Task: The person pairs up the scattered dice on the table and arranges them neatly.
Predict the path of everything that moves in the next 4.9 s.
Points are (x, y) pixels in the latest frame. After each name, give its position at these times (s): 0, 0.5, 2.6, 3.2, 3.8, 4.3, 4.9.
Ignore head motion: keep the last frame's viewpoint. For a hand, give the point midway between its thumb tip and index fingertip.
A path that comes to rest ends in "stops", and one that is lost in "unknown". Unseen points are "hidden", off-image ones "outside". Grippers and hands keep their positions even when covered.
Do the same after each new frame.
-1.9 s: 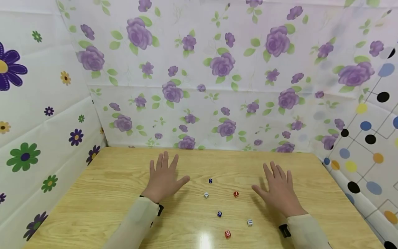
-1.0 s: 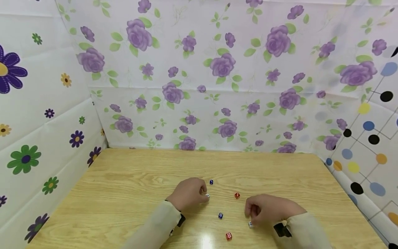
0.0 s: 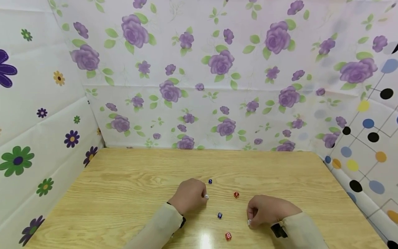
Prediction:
white die: (206, 196) (206, 197) (202, 186) (201, 186) (200, 186) stops
white die: (249, 222) (249, 222) (250, 190) (249, 188) (248, 188) (247, 187) (240, 187)
left hand: (202, 197) (202, 198) (199, 188) unknown
right hand: (247, 220) (247, 220) (246, 191) (245, 189) (244, 188) (243, 188) (236, 187)

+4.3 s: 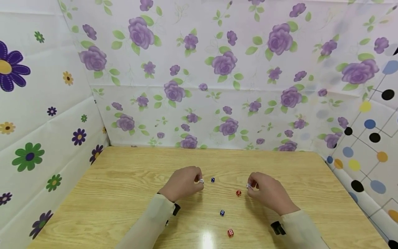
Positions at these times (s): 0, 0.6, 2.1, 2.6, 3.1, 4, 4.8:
white die: (201, 181) (201, 182) (211, 191) stops
white die: (249, 185) (243, 185) (218, 192) stops
left hand: (198, 182) (197, 183) (207, 190) (209, 190) (210, 190) (205, 179) (206, 175)
right hand: (245, 187) (238, 186) (217, 191) (215, 190) (214, 190) (225, 179) (228, 192)

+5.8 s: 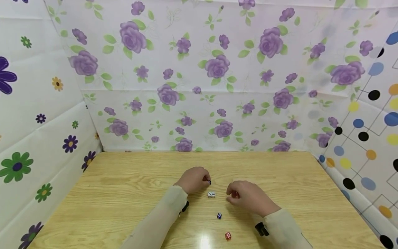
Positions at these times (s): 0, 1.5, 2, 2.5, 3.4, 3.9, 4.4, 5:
blue die: (210, 182) (198, 180) (198, 185) (200, 192) (206, 208) (208, 214) (208, 217) (207, 218)
blue die: (219, 216) (219, 216) (223, 207) (225, 203) (222, 204) (219, 209) (216, 215) (216, 218)
left hand: (207, 181) (196, 180) (196, 185) (198, 191) (203, 207) (205, 213) stops
right hand: (225, 195) (215, 215) (220, 207) (222, 203) (218, 204) (215, 210) (214, 215) (214, 215)

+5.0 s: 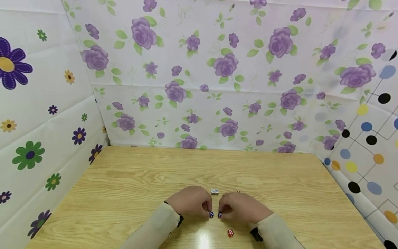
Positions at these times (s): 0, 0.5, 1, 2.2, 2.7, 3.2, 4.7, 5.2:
right hand: (218, 212) (217, 213) (216, 213) (217, 212) (217, 212) (228, 192) (235, 193) (235, 193)

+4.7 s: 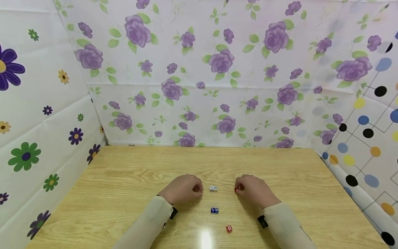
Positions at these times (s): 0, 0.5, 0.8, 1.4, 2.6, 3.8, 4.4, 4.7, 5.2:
red die: (236, 189) (236, 189) (236, 186) (236, 185) (234, 187) (232, 188) (229, 189) (229, 198) (227, 216)
red die: (229, 228) (229, 228) (229, 228) (229, 228) hidden (217, 215) (208, 214) stops
left hand: (199, 191) (199, 191) (200, 188) (206, 187) (225, 226) (211, 214) (202, 212) stops
right hand: (233, 189) (233, 189) (232, 187) (233, 185) (232, 187) (230, 188) (227, 190) (227, 197) (225, 214)

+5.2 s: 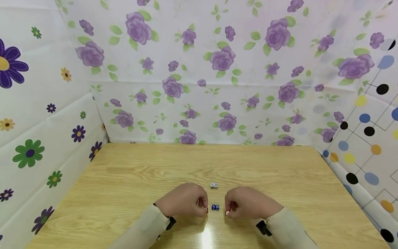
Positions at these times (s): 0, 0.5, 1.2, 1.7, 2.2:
red die: (228, 212) (225, 223) (222, 231) (222, 231) (220, 233)
red die: (206, 210) (207, 223) (210, 230) (210, 232) (212, 234)
left hand: (202, 207) (204, 218) (207, 228) stops
right hand: (225, 210) (223, 221) (221, 228) (221, 228) (218, 230)

